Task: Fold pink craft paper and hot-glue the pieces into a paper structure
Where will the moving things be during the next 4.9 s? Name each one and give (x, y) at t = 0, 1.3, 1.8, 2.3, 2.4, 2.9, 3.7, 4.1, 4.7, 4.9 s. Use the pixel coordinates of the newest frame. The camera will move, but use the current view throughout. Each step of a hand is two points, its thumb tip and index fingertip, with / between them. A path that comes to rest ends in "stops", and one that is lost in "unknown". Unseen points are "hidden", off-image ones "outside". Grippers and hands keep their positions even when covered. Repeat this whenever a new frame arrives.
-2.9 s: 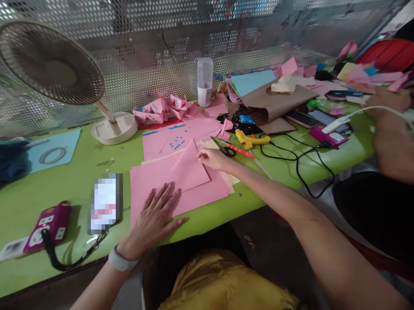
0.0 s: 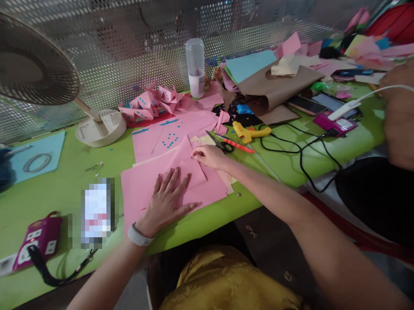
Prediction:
pink paper triangle: (184, 168) (183, 172) (180, 171) (177, 180) (177, 180) (181, 175) (181, 165) stops
orange utility knife: (238, 146) (238, 146) (238, 146) (238, 146) (238, 146) (238, 146) (234, 142) (242, 149) (221, 156) (222, 157)
left hand: (195, 205)/(192, 175) (191, 219)/(184, 188) (190, 221)/(185, 189) (164, 240)/(146, 207) (159, 240)/(138, 206) (182, 227)/(175, 196) (193, 209)/(192, 179) stops
right hand: (195, 157)/(192, 158) (195, 162)/(190, 156) (184, 219)/(180, 185) (199, 215)/(195, 182) (200, 215)/(196, 182) (199, 216)/(194, 183) (237, 145)/(231, 141) (238, 151)/(232, 144) (225, 158)/(226, 159) (226, 158)/(226, 157)

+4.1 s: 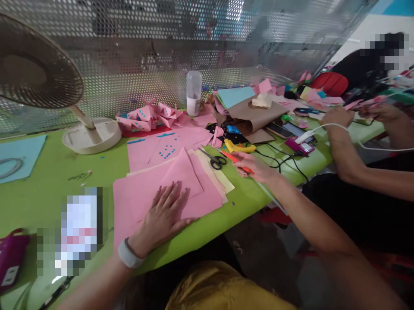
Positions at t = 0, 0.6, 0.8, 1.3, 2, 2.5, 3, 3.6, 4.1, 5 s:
orange utility knife: (235, 162) (217, 168) (217, 169) (221, 181) (222, 186) (220, 187) (220, 185) (219, 189) (215, 191) (205, 198)
left hand: (192, 221)/(191, 190) (192, 221)/(191, 190) (192, 221)/(191, 190) (192, 221)/(189, 191) (191, 221)/(190, 191) (192, 220)/(191, 190) (168, 201)/(174, 183) (164, 199)/(170, 184) (164, 200)/(170, 183) unknown
right hand: (233, 164)/(226, 158) (221, 169)/(220, 170) (222, 170)/(220, 169) (224, 186)/(220, 181) (226, 190)/(219, 182) (223, 190)/(216, 182) (221, 189)/(214, 179) (220, 193)/(214, 184) (217, 195)/(211, 187) (208, 202)/(203, 192)

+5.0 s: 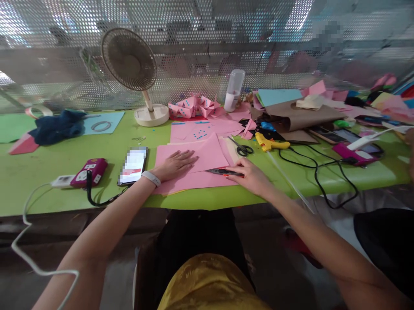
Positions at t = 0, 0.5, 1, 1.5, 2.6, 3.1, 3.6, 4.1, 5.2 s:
pink paper triangle: (208, 156) (208, 156) (207, 155) (206, 155) (205, 155) (205, 154) (201, 155) (200, 153) (203, 149)
orange utility knife: (226, 172) (221, 173) (218, 172) (217, 172) (207, 175) (200, 176) (230, 154) (251, 145) (262, 154)
pink paper strip: hidden hidden hidden hidden hidden hidden (221, 148) (221, 148) (247, 106)
right hand: (228, 176)/(224, 168) (223, 177)/(220, 169) (220, 176)/(217, 168) (218, 176)/(216, 168) (208, 178)/(206, 173) (202, 180)/(200, 175) (233, 159)/(233, 154) (246, 148)/(245, 144) (248, 110)/(253, 98)

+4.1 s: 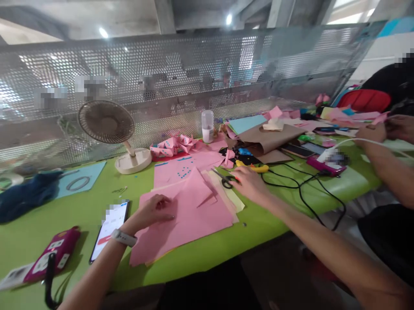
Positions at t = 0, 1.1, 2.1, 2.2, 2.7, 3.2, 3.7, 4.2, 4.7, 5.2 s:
pink paper triangle: (186, 196) (189, 191) (186, 193) (186, 190) (183, 181) (185, 190) (186, 190) (176, 185) (193, 235) (190, 195)
orange utility knife: (234, 177) (248, 185) stops
pink paper strip: (208, 185) (222, 141) (219, 156) stops
left hand: (174, 215)/(170, 202) (186, 211)/(181, 193) (179, 185)/(178, 180) (181, 184)/(181, 183) (173, 180)/(171, 178) (153, 176)/(158, 180) (153, 177)/(156, 182) (168, 183)/(174, 185) (193, 223)/(191, 226) (181, 189)/(179, 195)
right hand: (230, 182)/(228, 177) (224, 144)/(225, 133) (194, 173)/(193, 166) (198, 163)/(197, 162) (194, 171)/(204, 181) (195, 176)/(209, 183) (197, 175)/(210, 183) (182, 223)/(174, 213) (187, 190)/(202, 195) (206, 162)/(214, 171)

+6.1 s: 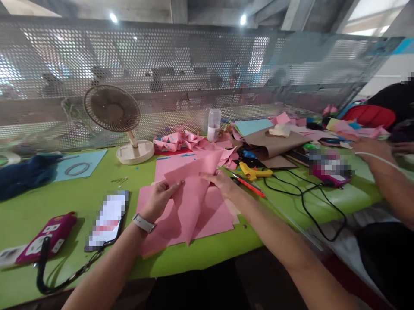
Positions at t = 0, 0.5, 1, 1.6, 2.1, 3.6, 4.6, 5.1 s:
pink paper triangle: (192, 185) (193, 184) (185, 192) (177, 168) (194, 157) (182, 202) (181, 204) (190, 201)
left hand: (186, 185)/(185, 186) (185, 184)/(183, 188) (180, 185)/(178, 187) (185, 178)/(192, 193) (120, 165)/(143, 162) (179, 222)/(179, 213) (161, 216)/(155, 218) (199, 234)/(193, 206)
right hand: (199, 175)/(200, 176) (221, 153)/(218, 159) unknown

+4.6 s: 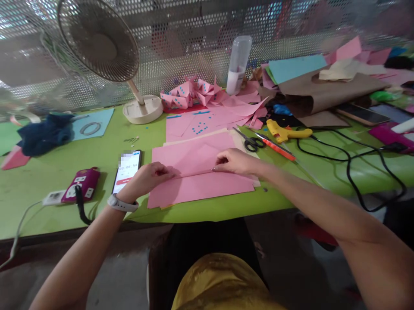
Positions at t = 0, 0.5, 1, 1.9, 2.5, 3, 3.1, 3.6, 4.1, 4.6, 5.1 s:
pink paper triangle: (194, 164) (203, 161) (202, 161) (210, 162) (204, 162) (203, 162) (204, 161) (204, 160) (205, 160) (208, 158) (201, 161)
left hand: (174, 174)/(168, 176) (214, 193)/(207, 166) (220, 196)/(212, 165) (212, 193)/(208, 167) (214, 195)/(206, 167) (214, 195)/(205, 168) (212, 195)/(204, 168) (204, 195)/(200, 168) (210, 196)/(200, 167) stops
right hand: (214, 170)/(217, 171) (214, 170)/(218, 171) (214, 171)/(218, 171) (200, 194)/(202, 164) (204, 195)/(206, 167) (205, 195)/(205, 167) (204, 194)/(205, 167) (197, 197)/(201, 166) (215, 195)/(217, 163) (238, 152)/(236, 155) (235, 167)/(236, 167)

